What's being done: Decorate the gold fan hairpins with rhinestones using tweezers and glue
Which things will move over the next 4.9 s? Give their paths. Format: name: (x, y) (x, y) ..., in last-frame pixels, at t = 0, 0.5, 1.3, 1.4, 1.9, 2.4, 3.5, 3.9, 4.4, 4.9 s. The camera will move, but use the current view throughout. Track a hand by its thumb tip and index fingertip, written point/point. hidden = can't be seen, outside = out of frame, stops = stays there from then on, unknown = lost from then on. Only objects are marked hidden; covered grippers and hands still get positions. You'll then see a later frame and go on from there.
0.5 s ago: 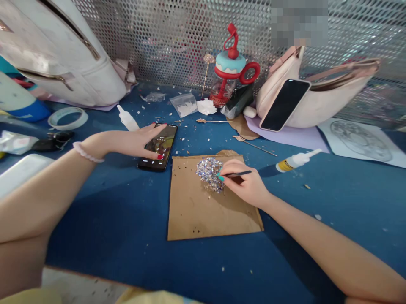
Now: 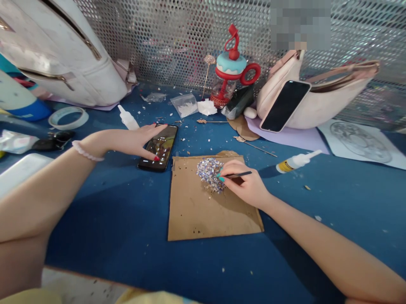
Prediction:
metal tweezers: (237, 174) (237, 174) (248, 164) (249, 163) hidden hidden hidden hidden hidden hidden
left hand: (158, 157)/(165, 124) (170, 147)/(165, 122) (187, 216)/(201, 220) (189, 226)/(201, 227) (188, 249)/(195, 250) (187, 246)/(195, 244) (186, 247)/(197, 243) (186, 247)/(197, 242) (187, 244)/(194, 244) (186, 238)/(195, 242)
right hand: (222, 176)/(220, 177) (222, 176)/(220, 176) (239, 162)/(231, 164) (244, 159)/(234, 160) (185, 165)/(176, 169) (175, 159)/(167, 160) (181, 136)/(172, 138) (180, 138)/(173, 141) (180, 146)/(171, 148) (245, 129)/(237, 130)

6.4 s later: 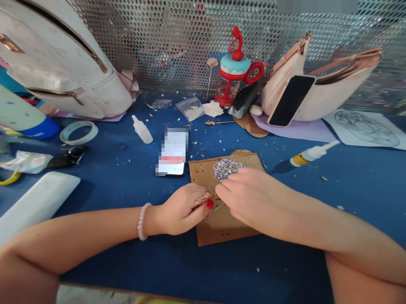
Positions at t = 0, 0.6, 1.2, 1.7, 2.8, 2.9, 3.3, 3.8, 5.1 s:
metal tweezers: (218, 208) (226, 239) (227, 222) (230, 200) (215, 210) (213, 214) (216, 183) (225, 175) (259, 172)
gold fan hairpin: (213, 198) (215, 218) (216, 207) (217, 192) (213, 199) (212, 203) (195, 215) (214, 192) (227, 193)
cardboard sheet with rhinestones: (233, 196) (233, 196) (230, 173) (228, 167) stops
left hand: (212, 200)/(202, 217) (210, 215)/(193, 229) (211, 205)/(199, 222) (209, 190)/(205, 209) (209, 189)/(203, 207) (207, 185)/(202, 203) (211, 186)/(202, 209) (213, 195)/(216, 203) (210, 214)/(225, 207)
right hand: (230, 197)/(235, 204) (233, 232)/(232, 232) (232, 212)/(229, 212) (243, 188)/(242, 198) (217, 207)/(233, 211) (213, 214)/(230, 213) (211, 180)/(219, 180) (227, 174)/(237, 179) (278, 166)/(271, 156)

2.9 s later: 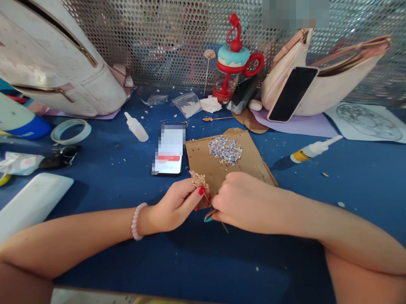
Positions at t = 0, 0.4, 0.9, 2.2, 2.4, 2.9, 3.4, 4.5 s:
metal tweezers: (211, 214) (213, 182) (223, 173) (259, 170) stops
gold fan hairpin: (210, 203) (192, 215) (212, 191) (226, 192) stops
glue bottle with yellow label: (309, 152) (309, 152) (309, 152) (309, 152) (309, 152) (309, 150) (307, 148) (278, 173)
thin white glue nozzle tip: (336, 139) (336, 139) (336, 139) (336, 139) (336, 139) (328, 138) (321, 136) (249, 168)
left hand: (204, 184)/(200, 203) (208, 186)/(199, 209) (211, 194)/(214, 202) (208, 213)/(224, 206) (209, 213)/(225, 205) unknown
right hand: (211, 214)/(229, 212) (208, 179)/(217, 178) (225, 172)/(235, 178) (278, 163)/(270, 153) (337, 150)/(391, 125) (293, 150)/(295, 140) (288, 152)/(291, 149) (271, 181)/(276, 167)

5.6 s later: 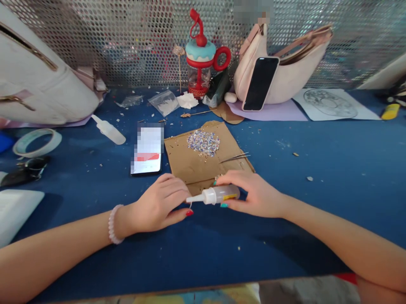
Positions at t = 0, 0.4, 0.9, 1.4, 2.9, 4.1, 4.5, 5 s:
glue bottle with yellow label: (220, 195) (214, 201) (215, 195) (217, 198) (215, 197) (228, 204) (226, 204) (225, 202)
thin white glue nozzle tip: (192, 199) (189, 203) (181, 203) (185, 192) (274, 136) (267, 144) stops
left hand: (189, 205)/(190, 202) (188, 202)/(187, 204) (180, 202)/(181, 208) (183, 191)/(187, 198) (201, 204)/(198, 177) (227, 209)/(231, 192) (226, 208)/(230, 191) (225, 207)/(227, 191)
right hand: (222, 201)/(217, 187) (213, 208)/(207, 193) (216, 201)/(209, 190) (217, 204)/(210, 193) (278, 143)/(267, 143) (256, 201)/(251, 192) (256, 191)/(249, 191) (259, 187)/(248, 190)

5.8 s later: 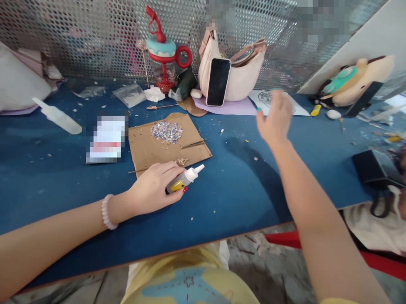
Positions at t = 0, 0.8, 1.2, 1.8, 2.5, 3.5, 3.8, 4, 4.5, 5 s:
metal tweezers: (194, 144) (194, 144) (192, 151) (208, 147) (213, 139) (218, 141) (219, 152) (209, 163) (197, 165) (197, 175)
glue bottle with yellow label: (183, 180) (185, 181) (184, 180) (184, 179) (183, 177) (174, 174) (171, 175) (171, 176) (166, 174) (167, 176)
left hand: (182, 185)/(185, 174) (183, 186)/(186, 175) (183, 186)/(186, 176) (183, 185)/(186, 174) (182, 184)/(184, 177) (177, 181)/(182, 170) (178, 178)/(183, 173) (179, 177)/(182, 177) (175, 176)/(179, 182) (175, 178)/(182, 185)
right hand: (259, 116)/(269, 104) (198, 150)/(189, 143) (199, 149)/(194, 149) (208, 144)/(204, 143) (213, 144)/(210, 140) (209, 152)/(211, 148) (201, 163)/(201, 156) (186, 171)/(187, 167) (177, 174)/(176, 174) (179, 179)/(175, 182)

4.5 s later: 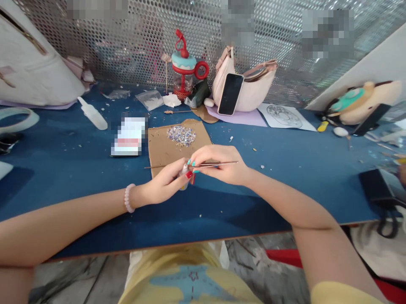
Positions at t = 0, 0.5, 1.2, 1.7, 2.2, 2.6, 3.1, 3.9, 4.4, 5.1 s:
metal tweezers: (214, 164) (215, 171) (217, 173) (216, 178) (218, 175) (219, 171) (219, 164) (219, 186) (221, 180) (220, 167)
glue bottle with yellow label: (184, 171) (185, 172) (183, 173) (186, 173) (186, 175) (187, 176) (188, 177) (186, 179) stops
left hand: (192, 173)/(192, 180) (193, 173)/(195, 182) (192, 174)/(191, 182) (193, 177)/(192, 181) (193, 178)/(191, 183) (193, 179)/(189, 184) (195, 180)/(193, 184) (197, 182)/(191, 184) stops
right hand: (195, 171)/(194, 170) (197, 175)/(194, 176) (197, 175)/(192, 175) (197, 177)/(193, 176) (199, 176)/(194, 178) (197, 174)/(195, 176) (197, 171)/(196, 171) (198, 179)/(192, 181) (198, 179)/(196, 181) (196, 176)/(194, 173)

